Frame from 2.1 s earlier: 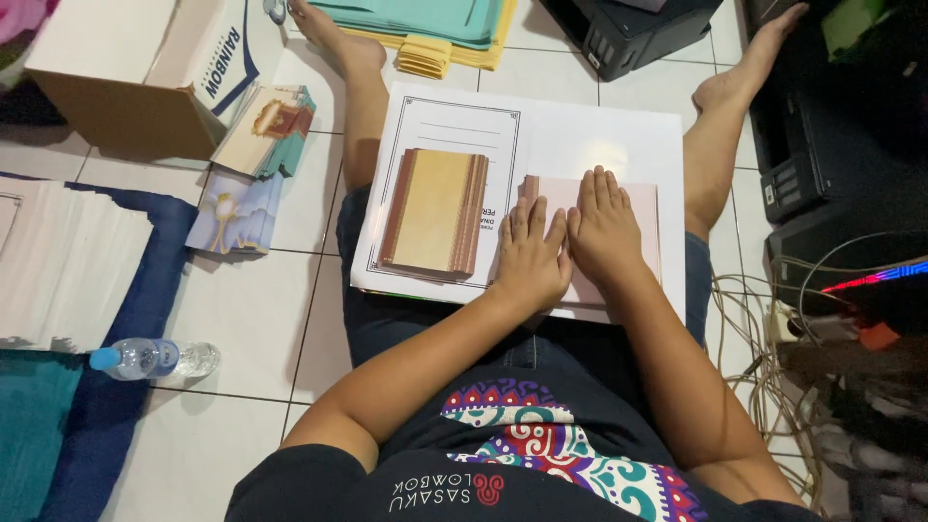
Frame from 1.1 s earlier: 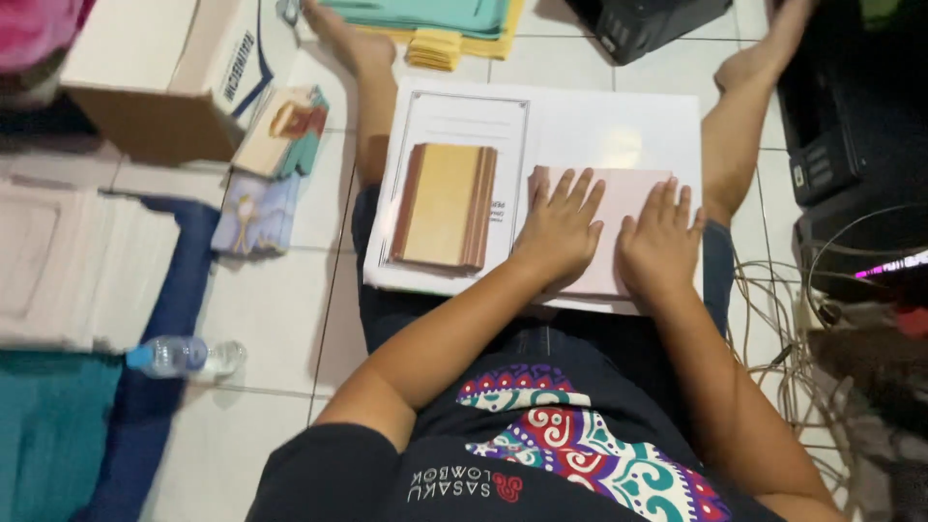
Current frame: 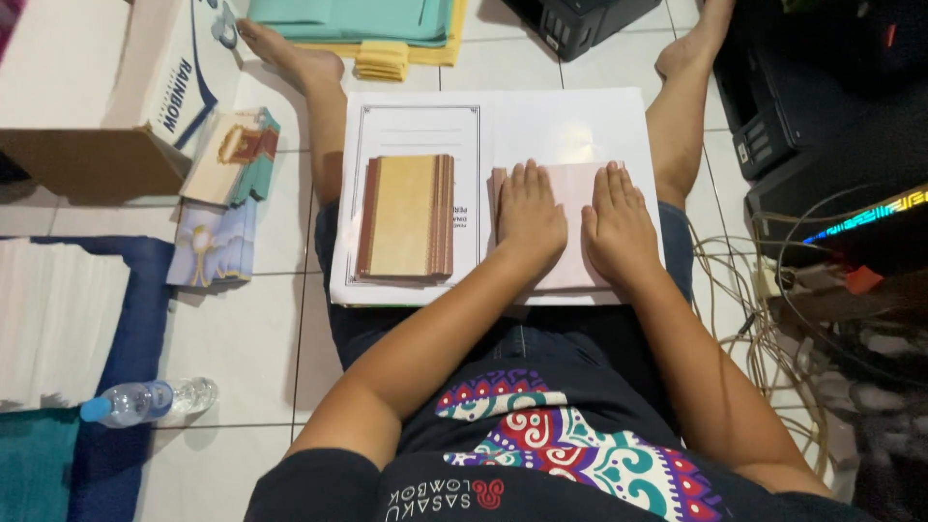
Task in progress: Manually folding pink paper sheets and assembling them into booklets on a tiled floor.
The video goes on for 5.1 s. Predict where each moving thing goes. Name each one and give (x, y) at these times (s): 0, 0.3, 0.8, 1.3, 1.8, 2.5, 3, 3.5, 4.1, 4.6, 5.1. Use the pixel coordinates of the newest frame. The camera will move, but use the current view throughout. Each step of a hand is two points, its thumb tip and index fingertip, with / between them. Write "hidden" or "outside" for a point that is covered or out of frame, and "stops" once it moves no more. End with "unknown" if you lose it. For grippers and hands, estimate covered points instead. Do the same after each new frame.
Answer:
folded gold and pink sheet: (405, 216) (405, 216) (405, 216) (405, 216) (400, 217) (585, 197) (566, 226) (561, 228) stops
left hand: (561, 207)/(542, 171) (584, 211)/(572, 167) (573, 234)/(561, 188) (389, 238)/(353, 221) (389, 250)/(355, 242) (507, 234)/(491, 212) (537, 287)/(521, 232) (539, 295)/(527, 237) (538, 294)/(527, 236) (538, 292)/(528, 235) (574, 194)/(567, 162)
right hand: (586, 208)/(601, 173) (588, 208)/(599, 171) (586, 210)/(598, 174) (511, 228)/(537, 181) (425, 302)/(424, 249) (618, 217)/(637, 191) (600, 238)/(623, 204) (607, 243)/(649, 195) (552, 230)/(552, 193) (573, 239)/(581, 204) (581, 241)/(589, 204)

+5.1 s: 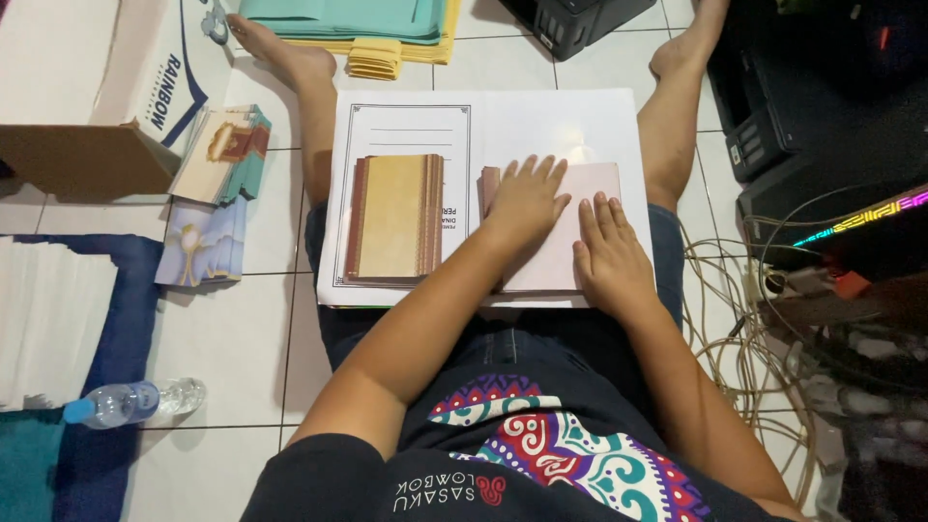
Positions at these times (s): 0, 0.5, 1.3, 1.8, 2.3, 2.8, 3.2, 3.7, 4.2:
stack of pink sheets: (552, 229) (553, 240) (551, 280) (580, 237) (575, 240) (556, 234) (541, 232) (532, 240) (532, 240)
folded gold and pink sheet: (552, 228) (553, 238) (551, 280) (578, 247) (575, 248) (556, 234) (543, 231) (535, 239) (535, 239)
left hand: (569, 196)/(563, 164) (562, 199)/(550, 176) (541, 220)/(532, 174) (524, 209)/(497, 178) (528, 230)/(516, 201) (510, 218)/(484, 197) (556, 247)/(555, 208) (539, 242)/(540, 203) (538, 245)/(539, 203)
right hand: (576, 244)/(584, 206) (603, 268)/(636, 240) (593, 295)/(591, 284) (634, 255)/(653, 218) (622, 257)/(624, 229) (582, 234)/(597, 213) (572, 224)/(589, 207) (549, 235)/(544, 194) (548, 217)/(546, 179)

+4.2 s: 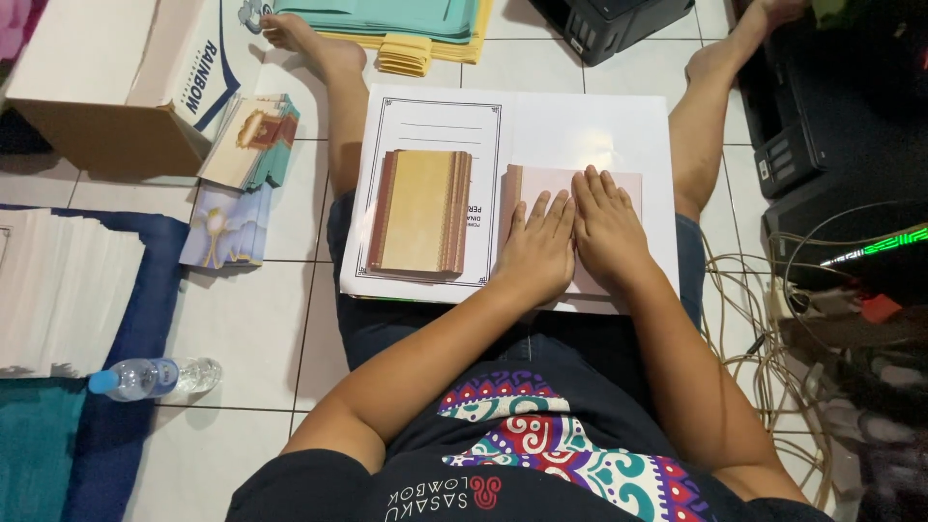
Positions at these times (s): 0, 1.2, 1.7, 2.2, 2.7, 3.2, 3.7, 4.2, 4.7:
folded gold and pink sheet: (419, 210) (419, 210) (419, 213) (526, 190) (587, 229) (579, 233) stops
left hand: (567, 243)/(570, 202) (550, 319)/(567, 294) (413, 249)/(374, 237) (491, 237)/(482, 227) (527, 256)/(525, 212) (545, 299)/(520, 234) (543, 297)/(526, 235) stops
right hand: (579, 215)/(579, 178) (599, 225)/(602, 189) (440, 290)/(426, 256) (520, 261)/(526, 202) (636, 257)/(656, 220) (624, 267)/(651, 232) (615, 277)/(637, 246) (598, 303)/(630, 263) (603, 303)/(632, 265)

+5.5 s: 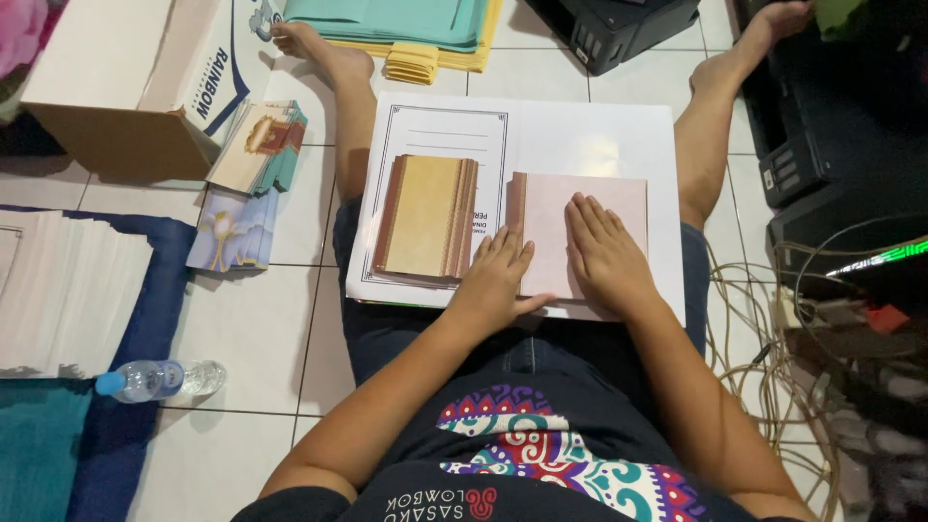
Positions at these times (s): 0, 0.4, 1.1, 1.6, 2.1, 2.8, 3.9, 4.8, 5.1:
left hand: (554, 297)/(532, 244) (559, 260)/(563, 223) (558, 259)/(556, 220) (564, 257)/(559, 221) (558, 257)/(558, 222) (567, 199)/(587, 167) (755, 516)/(788, 510) (656, 369)/(657, 371) (461, 245)/(427, 221)
right hand: (570, 246)/(568, 206) (568, 245)/(572, 205) (595, 250)/(638, 219) (593, 260)/(609, 224) (576, 294)/(585, 230) (573, 305)/(578, 240) (504, 305)/(494, 301) (543, 312)/(557, 350) (590, 248)/(586, 266)

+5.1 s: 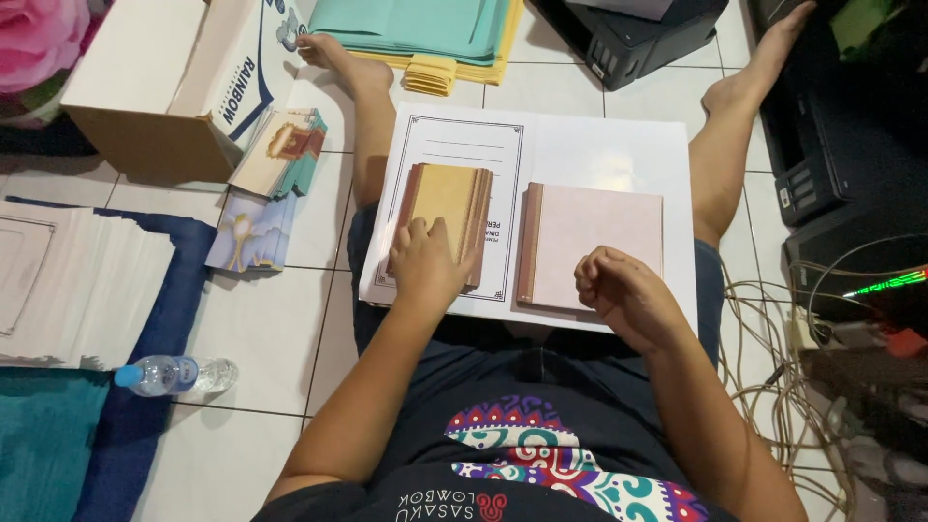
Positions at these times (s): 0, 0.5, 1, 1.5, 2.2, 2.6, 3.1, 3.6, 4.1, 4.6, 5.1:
folded gold and pink sheet: (439, 223) (441, 223) (441, 222) (433, 153) (597, 222) (599, 217) (609, 241) (603, 242) stops
left hand: (474, 250)/(441, 225) (454, 249)/(433, 227) (459, 267)/(433, 227) (409, 238)/(409, 194) (561, 252)/(556, 258) (529, 237)/(520, 196) (557, 313)/(546, 261) (546, 302)/(540, 264) stops
right hand: (603, 256)/(598, 273) (593, 260)/(584, 278) (577, 275)/(564, 290) (567, 290)/(545, 282) (589, 258)/(651, 204) (642, 268)/(645, 248) (651, 278)/(675, 250) (645, 280)/(674, 246) (643, 281)/(671, 247) (641, 282)/(686, 239) (599, 270)/(604, 234)

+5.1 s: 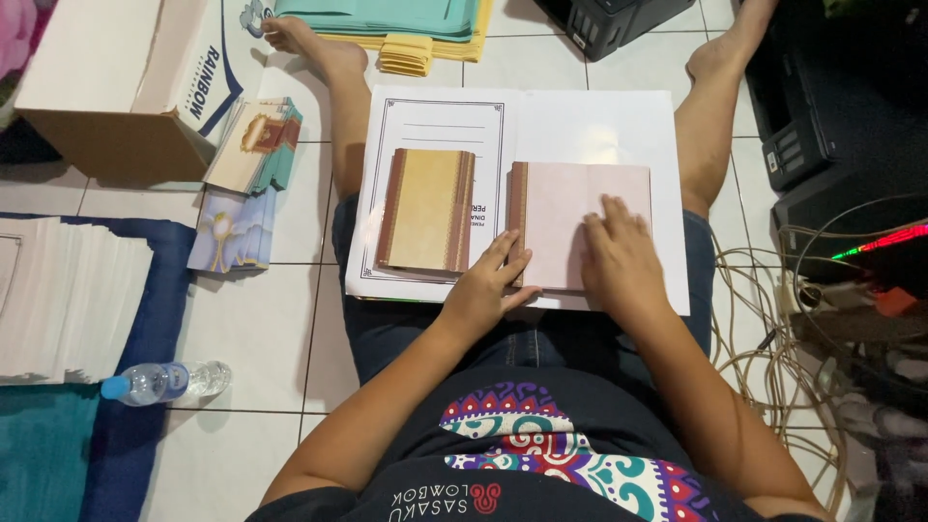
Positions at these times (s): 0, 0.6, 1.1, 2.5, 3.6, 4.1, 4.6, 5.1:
left hand: (537, 289)/(531, 254) (558, 251)/(545, 216) (544, 247)/(549, 209) (580, 201)/(582, 175) (573, 182)/(582, 176) (564, 246)/(556, 209) stops
right hand: (586, 255)/(590, 217) (563, 244)/(574, 202) (558, 217)/(576, 177) (573, 293)/(582, 236) (559, 294)/(579, 241) (563, 295)/(578, 243) (566, 211)/(574, 173) (573, 210)/(583, 173)

